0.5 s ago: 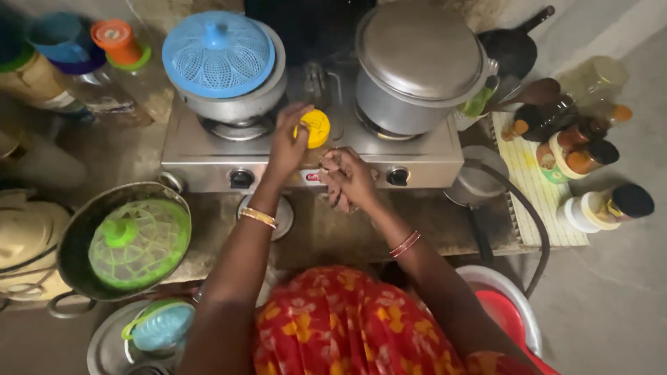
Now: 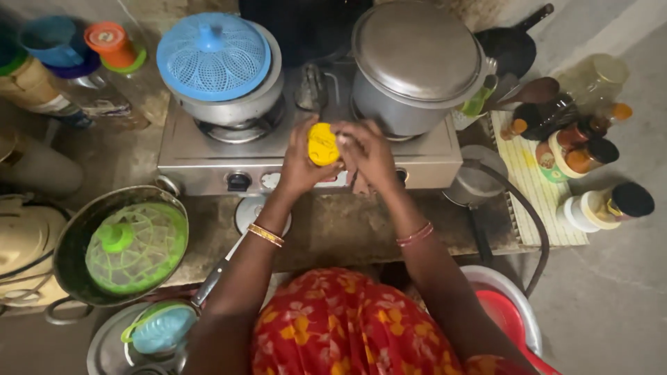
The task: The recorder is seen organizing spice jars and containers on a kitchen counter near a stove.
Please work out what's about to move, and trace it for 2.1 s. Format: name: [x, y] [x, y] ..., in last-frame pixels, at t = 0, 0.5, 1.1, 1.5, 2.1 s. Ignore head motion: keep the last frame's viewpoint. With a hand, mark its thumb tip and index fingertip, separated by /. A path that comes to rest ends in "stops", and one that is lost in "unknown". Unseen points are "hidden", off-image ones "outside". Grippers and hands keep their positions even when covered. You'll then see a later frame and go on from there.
small spice jar with yellow lid: [323, 147] [312, 145] [296, 134] [303, 136] [306, 140]
small brownish wiping cloth: [356, 173] [328, 142] [339, 165] [319, 158] [332, 144]
left hand: [338, 164]/[317, 118] [332, 161]/[306, 115] [289, 129]/[277, 114] [278, 126]/[309, 122] [287, 128]/[310, 124]
right hand: [345, 141]/[338, 129] [321, 148]/[314, 139] [340, 142]/[336, 131] [314, 165]/[306, 156] [328, 146]/[322, 128]

